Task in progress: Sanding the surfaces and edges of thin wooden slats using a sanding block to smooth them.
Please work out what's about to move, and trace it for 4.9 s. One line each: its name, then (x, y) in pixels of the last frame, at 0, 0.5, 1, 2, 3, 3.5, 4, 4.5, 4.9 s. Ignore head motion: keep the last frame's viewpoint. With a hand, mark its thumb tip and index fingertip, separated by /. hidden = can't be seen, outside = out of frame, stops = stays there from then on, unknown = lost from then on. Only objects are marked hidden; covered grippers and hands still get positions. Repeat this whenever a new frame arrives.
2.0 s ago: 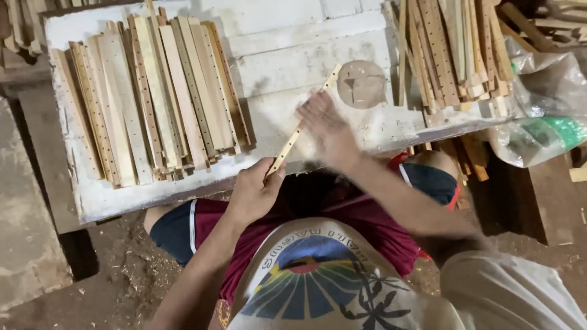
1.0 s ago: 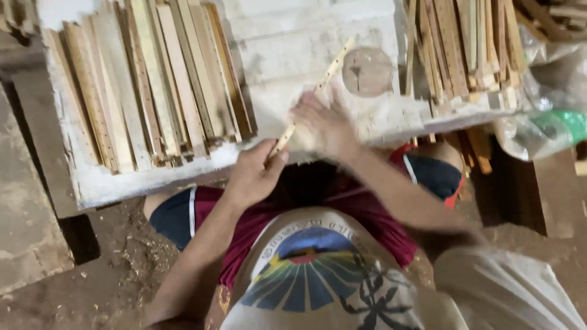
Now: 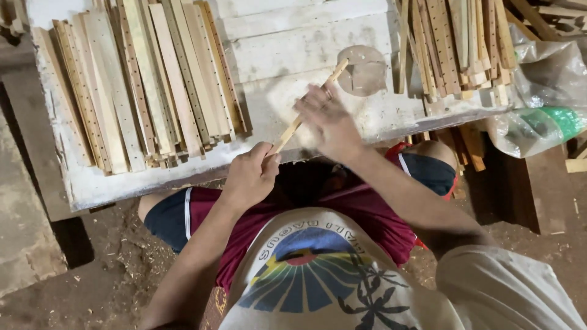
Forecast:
pale wooden slat with holes: (304, 115) (307, 116) (304, 113) (311, 110) (307, 111) (301, 109) (304, 113) (311, 105) (306, 103)
left hand: (280, 160)/(275, 159) (276, 159)/(270, 156) (272, 155)/(267, 154) (272, 156)/(270, 163) (272, 153)/(268, 163) (265, 151)/(257, 152) (259, 149)/(257, 144) (278, 144)/(275, 150) (273, 141)/(285, 157)
right hand: (301, 117)/(294, 105) (331, 88)/(325, 79) (324, 96)/(318, 80) (284, 149)/(273, 133) (316, 112)/(304, 98) (334, 79)/(329, 65) (336, 89)/(330, 83) (293, 121)/(284, 106) (283, 146)/(273, 131)

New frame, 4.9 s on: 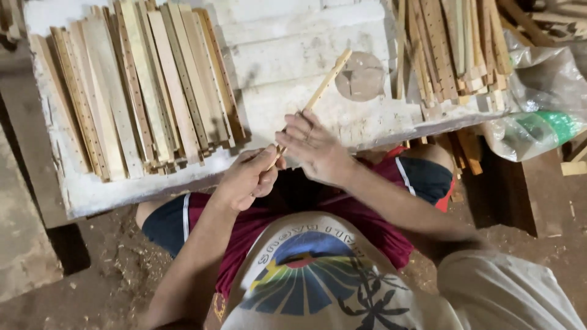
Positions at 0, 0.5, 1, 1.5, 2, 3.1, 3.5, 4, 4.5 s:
pale wooden slat with holes: (307, 109) (218, 141) (304, 127) (309, 113) (306, 111) (296, 116) (299, 117) (302, 115) (177, 73)
small folded sandpaper piece: hidden (303, 108) (358, 86) hidden hidden hidden hidden hidden (296, 103)
left hand: (274, 147)/(285, 163) (279, 120)/(274, 114) (250, 168)/(254, 161) (281, 155)/(289, 168) (275, 161)/(281, 158) (263, 157)/(256, 152) (269, 151)/(267, 151) (270, 154)/(264, 151) (190, 155)/(185, 151)
right hand: (283, 151)/(274, 136) (319, 94)/(304, 98) (355, 75)/(361, 77) (287, 152)/(277, 136) (294, 134)/(281, 120) (325, 96)/(321, 80) (294, 127)/(287, 114) (280, 138)/(270, 124) (288, 104)/(282, 91)

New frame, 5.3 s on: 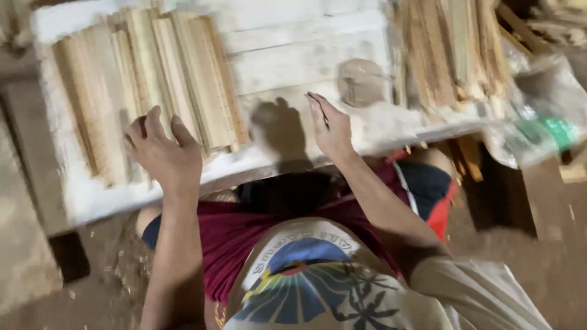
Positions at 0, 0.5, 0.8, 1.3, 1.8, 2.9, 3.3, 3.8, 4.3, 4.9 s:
yellowish wooden slat with holes: (400, 50) (400, 50) (399, 37) (388, 97) (314, 118) (301, 129) (294, 130) (293, 127) (298, 123) (299, 127)
small folded sandpaper piece: (318, 106) (440, 104) (434, 118) (395, 116) (354, 110) hidden hidden hidden hidden hidden
left hand: (177, 122)/(159, 109) (401, 111)/(393, 106) (416, 94)/(398, 92) (376, 143)/(370, 149) (283, 165)/(288, 166) (273, 181)/(276, 185) (271, 176)/(274, 180) (271, 174)/(269, 187) (271, 174)/(267, 170) (263, 175)/(272, 183)
right hand: (313, 102)/(306, 92) (444, 99)/(440, 92) (441, 119)/(436, 113) (407, 107)/(396, 108) (354, 118)/(354, 100) (288, 152)/(267, 143) (318, 106)/(306, 90) (287, 135)/(280, 120) (268, 159)/(258, 145) (312, 94)/(302, 80)

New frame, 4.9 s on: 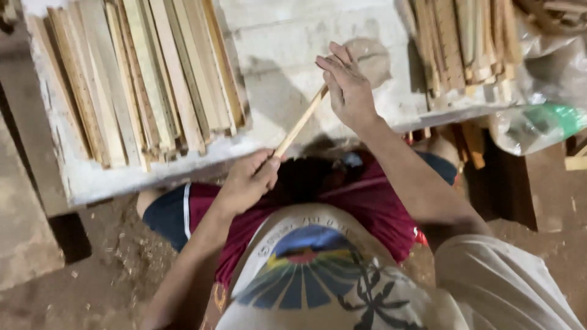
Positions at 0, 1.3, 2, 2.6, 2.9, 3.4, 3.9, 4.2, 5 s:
yellowish wooden slat with holes: (310, 110) (311, 109) (300, 103) (300, 112) stops
left hand: (276, 158)/(284, 166) (277, 166)/(282, 164) (275, 151)/(285, 167) (279, 163)/(286, 169) (283, 166)/(286, 163) (275, 164)/(287, 167) (281, 165)/(277, 177) (279, 166)/(276, 171) (275, 160)/(288, 158)
right hand: (327, 74)/(316, 59) (347, 59)/(340, 43) (278, 139)/(270, 122) (306, 103)/(294, 95) (289, 136)/(273, 120) (323, 76)/(312, 61) (318, 86)/(307, 71) (312, 99)/(303, 88) (310, 129)/(284, 120)

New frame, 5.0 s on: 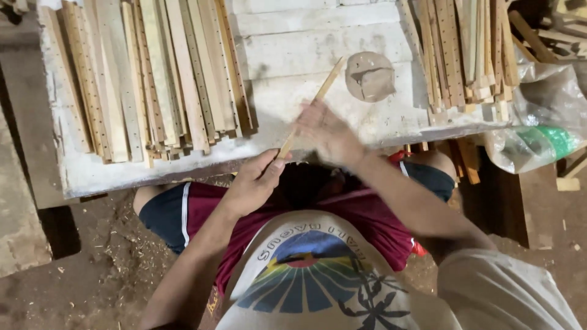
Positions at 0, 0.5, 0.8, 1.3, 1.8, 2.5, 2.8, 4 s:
yellowish wooden slat with holes: (308, 112) (303, 116) (309, 113) (311, 114) (300, 113) (294, 115) (205, 118) (307, 109)
left hand: (281, 160)/(293, 159) (286, 168)/(289, 162) (281, 165)/(291, 168) (284, 169)/(282, 189) (283, 159)/(284, 179) (274, 149)/(283, 181) (265, 112)/(262, 101) (287, 156)/(293, 160)
right hand: (315, 132)/(290, 121) (323, 103)/(310, 104) (333, 70)/(327, 55) (336, 71)/(328, 57) (304, 107)/(294, 92) (315, 91)/(306, 75) (310, 104)/(301, 96) (294, 123)/(287, 110)

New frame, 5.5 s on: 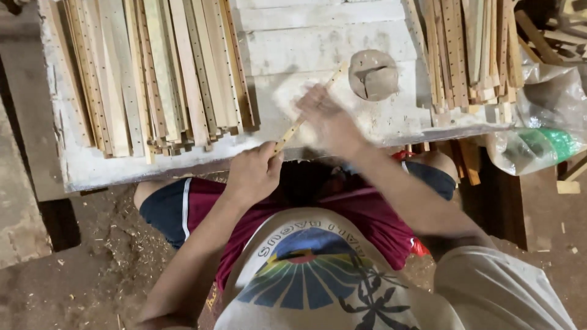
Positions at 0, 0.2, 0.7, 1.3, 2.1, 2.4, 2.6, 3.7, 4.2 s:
yellowish wooden slat with holes: (304, 117) (306, 115) (304, 114) (307, 120) (311, 119) (311, 107) (309, 113) (307, 117) (305, 111)
left hand: (282, 156)/(272, 164) (280, 160)/(270, 167) (273, 157)/(269, 163) (271, 158)/(266, 165) (281, 165)/(275, 171) (281, 154)/(272, 160) (269, 154)/(266, 150) (274, 150)/(262, 159) (262, 151)/(259, 141)
right hand: (301, 121)/(296, 102) (315, 107)/(307, 106) (330, 84)/(317, 74) (307, 116)/(297, 105) (313, 112)/(304, 104) (288, 136)/(283, 123) (331, 88)/(327, 74) (340, 77)/(335, 66) (334, 87)/(330, 72)

